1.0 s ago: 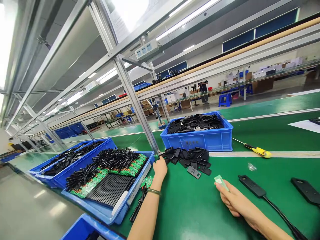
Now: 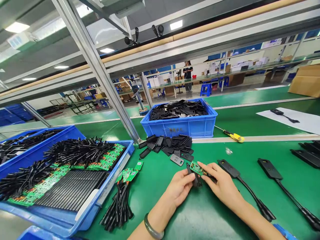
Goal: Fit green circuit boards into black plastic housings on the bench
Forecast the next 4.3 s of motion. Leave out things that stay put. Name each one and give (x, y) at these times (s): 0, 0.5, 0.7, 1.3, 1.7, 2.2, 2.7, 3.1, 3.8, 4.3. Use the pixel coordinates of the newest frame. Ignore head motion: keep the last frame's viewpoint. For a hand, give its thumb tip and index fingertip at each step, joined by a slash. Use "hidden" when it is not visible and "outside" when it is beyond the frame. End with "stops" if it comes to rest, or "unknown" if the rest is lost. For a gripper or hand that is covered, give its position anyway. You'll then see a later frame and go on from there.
green circuit board with cables: (197, 169) (192, 169) (191, 170) (191, 174) (191, 173) (190, 173) (190, 171) (197, 179) (196, 181) hidden
black plastic housing shell: (195, 178) (190, 173) (190, 174) (190, 173) (189, 173) (189, 173) (191, 173) (197, 180) (196, 182) hidden
left hand: (196, 174)/(197, 167) (196, 176)/(191, 164) (196, 176)/(191, 163) (193, 168)/(190, 166) (192, 168)/(189, 165) (191, 169)/(189, 167) (194, 168)/(192, 167) (201, 180)/(202, 181) (199, 182)/(200, 184) unknown
right hand: (204, 174)/(197, 163) (203, 175)/(196, 168) (202, 176)/(195, 169) (198, 178)/(199, 177) (196, 181)/(204, 193) (196, 179)/(203, 190) (195, 181)/(205, 188) (203, 178)/(197, 175) (201, 176)/(202, 180) (221, 148)/(222, 150)

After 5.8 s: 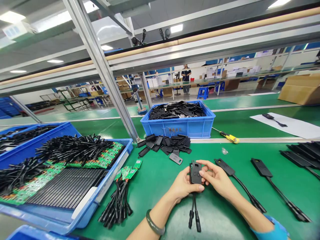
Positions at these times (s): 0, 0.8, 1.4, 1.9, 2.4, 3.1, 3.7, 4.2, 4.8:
black plastic housing shell: (195, 175) (197, 172) (211, 170) (222, 168) stops
black plastic housing cover: (195, 173) (197, 170) (211, 168) (222, 167) stops
green circuit board with cables: hidden hidden hidden (150, 163) (193, 163) (191, 162) (189, 166) (189, 167) (188, 169)
black plastic housing shell: hidden hidden hidden hidden (158, 152) (188, 167) stops
left hand: (207, 191)/(201, 170) (210, 192)/(199, 164) (162, 173)/(164, 165) (147, 173)/(149, 165) (170, 159)/(163, 157) (189, 162)/(190, 161) (191, 165)/(189, 159) (191, 165)/(189, 159) (191, 164)/(188, 162)
right hand: (200, 171)/(196, 163) (196, 172)/(195, 162) (217, 169)/(213, 162) (192, 188)/(186, 188) (199, 171)/(195, 174) (202, 171)/(199, 170) (199, 175)/(197, 173) (199, 175)/(196, 173) (196, 177)/(200, 184)

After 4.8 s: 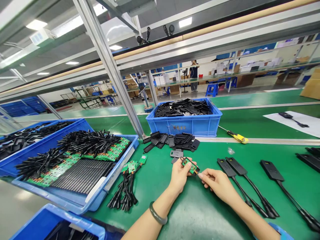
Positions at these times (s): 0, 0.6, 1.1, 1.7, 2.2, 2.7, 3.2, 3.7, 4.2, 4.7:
green circuit board with cables: (190, 166) (190, 167) (196, 175) (197, 176) (198, 178) (195, 175) (197, 172) (196, 169) hidden hidden
black plastic housing shell: (190, 166) (190, 167) (196, 176) (197, 176) (197, 179) (195, 175) (197, 172) (195, 169) (200, 172) (200, 172)
black plastic housing cover: hidden hidden hidden hidden hidden hidden (193, 145) (206, 162) (201, 171) (201, 171)
left hand: (193, 162)/(191, 160) (192, 163)/(190, 161) (199, 175)/(200, 171) (198, 179)/(203, 175) (199, 182)/(203, 178) (204, 177)/(201, 171) (206, 181)/(202, 172) (207, 185)/(202, 169) (209, 187)/(206, 173) (208, 186)/(207, 174)
right hand: (198, 175)/(202, 182) (197, 174)/(201, 181) (200, 172)/(197, 171) (201, 174)/(197, 174) (200, 174)/(200, 177) unknown

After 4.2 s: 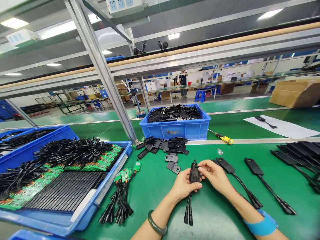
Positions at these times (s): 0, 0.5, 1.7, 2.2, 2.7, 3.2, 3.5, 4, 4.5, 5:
black plastic housing shell: (195, 174) (195, 174) (214, 165) stops
black plastic housing cover: (195, 173) (195, 173) (214, 164) stops
green circuit board with cables: hidden hidden hidden (118, 182) (200, 163) (192, 168) (189, 164) (187, 166) (186, 168) (185, 171)
black plastic housing shell: hidden hidden hidden hidden hidden (158, 160) (183, 169) (185, 170) stops
left hand: (204, 187)/(200, 174) (203, 186)/(201, 175) (192, 178)/(188, 161) (111, 195)/(115, 186) (162, 163)/(161, 156) (163, 164)/(160, 157) (183, 160)/(186, 163) (189, 171)/(184, 159) (191, 172)/(187, 161) (187, 166)/(184, 165)
right hand: (199, 168)/(199, 166) (199, 165)/(200, 168) (212, 167)/(210, 162) (196, 181)/(193, 177) (198, 169)/(190, 169) (198, 174)/(192, 161) (198, 171)/(193, 163) (195, 173)/(195, 173) (193, 176)/(196, 175) (189, 180)/(195, 189)

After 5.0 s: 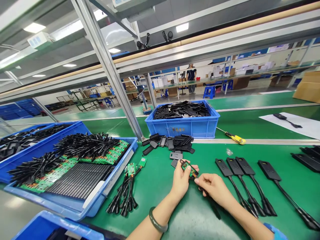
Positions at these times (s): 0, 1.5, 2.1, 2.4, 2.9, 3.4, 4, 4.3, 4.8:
green circuit board with cables: (190, 170) (195, 179) (194, 177) (193, 178) (194, 176) (194, 173) (200, 176) (200, 175) (193, 166)
black plastic housing shell: (190, 170) (195, 179) (194, 178) (193, 178) (194, 176) (194, 173) (200, 176) (200, 175) (193, 166)
black plastic housing cover: (176, 156) (176, 156) (176, 156) (176, 156) (176, 156) (176, 156) (176, 156) (176, 155) (205, 153)
left hand: (191, 166)/(189, 164) (199, 180)/(201, 179) (198, 180)/(200, 178) (197, 180)/(199, 178) (200, 178)/(198, 175) (200, 171)/(197, 172) (206, 187)/(206, 176) (206, 186)/(208, 173) (202, 174)/(198, 165)
right hand: (194, 180)/(200, 189) (200, 175)/(198, 176) (198, 171)/(198, 174) (196, 171)/(196, 174) (195, 171)/(197, 172) (223, 146)/(222, 149) (185, 156)/(185, 153) (177, 161)/(175, 152) (205, 153)/(205, 145)

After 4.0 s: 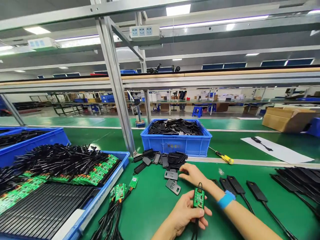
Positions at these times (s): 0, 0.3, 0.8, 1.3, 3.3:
green circuit board with cables: (199, 199) (200, 198) (191, 187) hidden hidden
black plastic housing shell: (199, 199) (200, 198) (191, 188) (195, 195) hidden
black plastic housing cover: (171, 175) (172, 174) (202, 173) (197, 193) hidden
left hand: (207, 212)/(204, 199) (208, 211)/(206, 195) (201, 197)/(195, 187) (206, 213)/(200, 192) unknown
right hand: (181, 175)/(180, 172) (172, 181)/(171, 171) (202, 172)/(201, 164) (199, 190)/(199, 183) (198, 186)/(197, 175)

